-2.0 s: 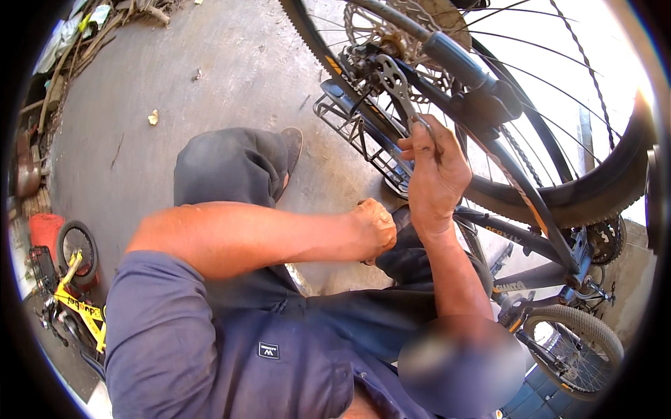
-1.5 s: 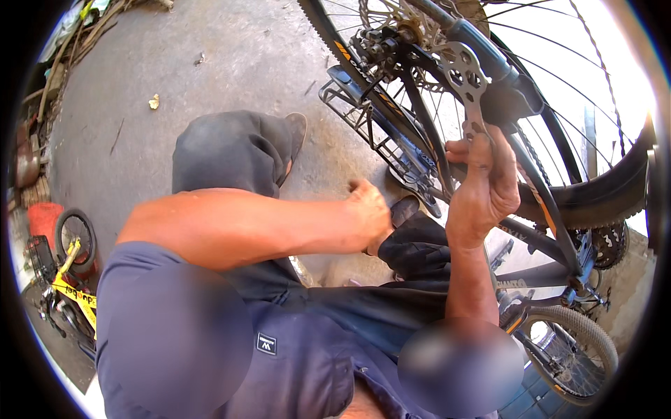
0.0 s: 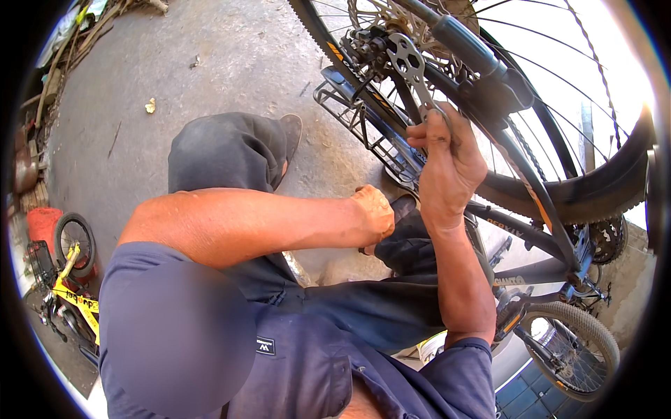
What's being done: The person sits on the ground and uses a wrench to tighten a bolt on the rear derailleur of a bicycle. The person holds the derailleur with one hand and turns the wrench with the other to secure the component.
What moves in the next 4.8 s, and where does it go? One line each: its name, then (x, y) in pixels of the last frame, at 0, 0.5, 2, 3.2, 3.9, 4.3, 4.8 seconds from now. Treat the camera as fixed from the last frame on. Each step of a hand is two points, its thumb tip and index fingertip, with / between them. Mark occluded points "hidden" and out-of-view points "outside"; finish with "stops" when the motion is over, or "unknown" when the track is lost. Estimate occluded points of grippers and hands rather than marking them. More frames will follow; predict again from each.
flat metal multi-hole wrench: (420, 86) (412, 87) (398, 102) (399, 171) (375, 190) (376, 192) hidden
left hand: (370, 228)/(365, 224) (369, 229)/(364, 226) (367, 228)/(371, 213) (348, 230)/(352, 209) (371, 246)/(367, 229) (370, 248)/(368, 232) (369, 233)/(365, 216)
right hand: (428, 118)/(432, 102) (422, 114)/(426, 98) (413, 132)/(419, 117) (412, 182)/(410, 182) (389, 202)/(389, 201) (389, 202)/(386, 201) (368, 213)/(366, 213)

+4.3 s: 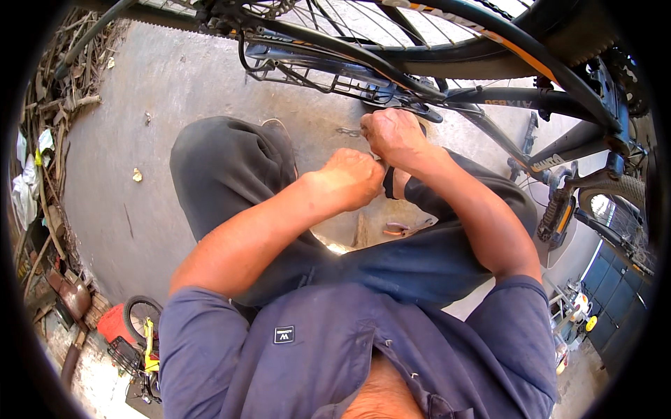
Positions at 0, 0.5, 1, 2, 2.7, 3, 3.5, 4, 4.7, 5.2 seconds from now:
flat metal multi-hole wrench: (354, 132) hidden hidden (345, 143) (340, 124) (352, 129) (345, 144) (350, 160) (367, 168) (351, 162)
left hand: (375, 190)/(366, 175) (366, 176)/(354, 161) (373, 161)/(362, 145) (350, 72)/(336, 62) (318, 36)/(321, 43) (316, 35)/(322, 39) (305, 35)/(315, 40) (311, 44)/(315, 47) (338, 40)/(343, 37) (365, 41)/(372, 41)
right hand: (372, 135)/(370, 135) (368, 154)/(368, 154) (360, 143)/(362, 139) (347, 140)/(352, 138) (347, 124)/(346, 126) (359, 138)/(366, 143) (358, 162)/(359, 166) (358, 177)/(363, 180) (373, 186)/(380, 191) (362, 184)/(362, 183)

